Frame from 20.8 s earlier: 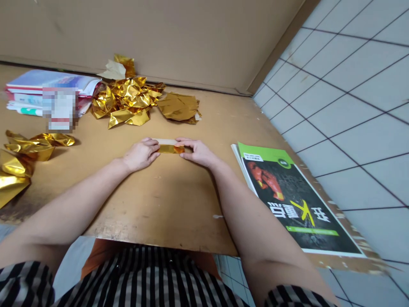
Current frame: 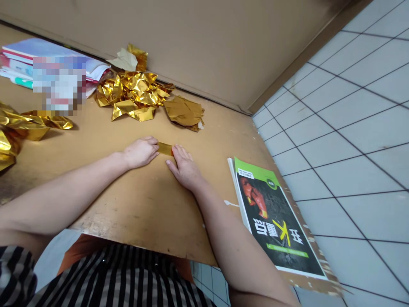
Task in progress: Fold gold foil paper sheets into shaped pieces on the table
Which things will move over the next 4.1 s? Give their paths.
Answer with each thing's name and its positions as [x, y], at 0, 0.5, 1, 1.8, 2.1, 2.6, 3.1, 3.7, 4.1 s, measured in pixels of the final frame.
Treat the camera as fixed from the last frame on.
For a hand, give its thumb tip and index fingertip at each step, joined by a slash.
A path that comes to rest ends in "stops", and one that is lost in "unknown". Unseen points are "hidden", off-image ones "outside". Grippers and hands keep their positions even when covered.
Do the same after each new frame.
left hand: [157, 151]/[156, 153] [158, 153]/[161, 152] [161, 153]/[161, 153] [162, 153]/[159, 151] [157, 153]/[155, 150] [159, 149]/[156, 150] [160, 145]/[163, 144] [163, 156]/[164, 155] [157, 151]/[153, 156]
right hand: [165, 160]/[168, 147] [157, 160]/[158, 143] [171, 159]/[171, 147] [170, 159]/[171, 147] [171, 158]/[170, 147] [174, 156]/[170, 150] [178, 151]/[174, 145] [164, 161]/[159, 153] [177, 160]/[171, 159]

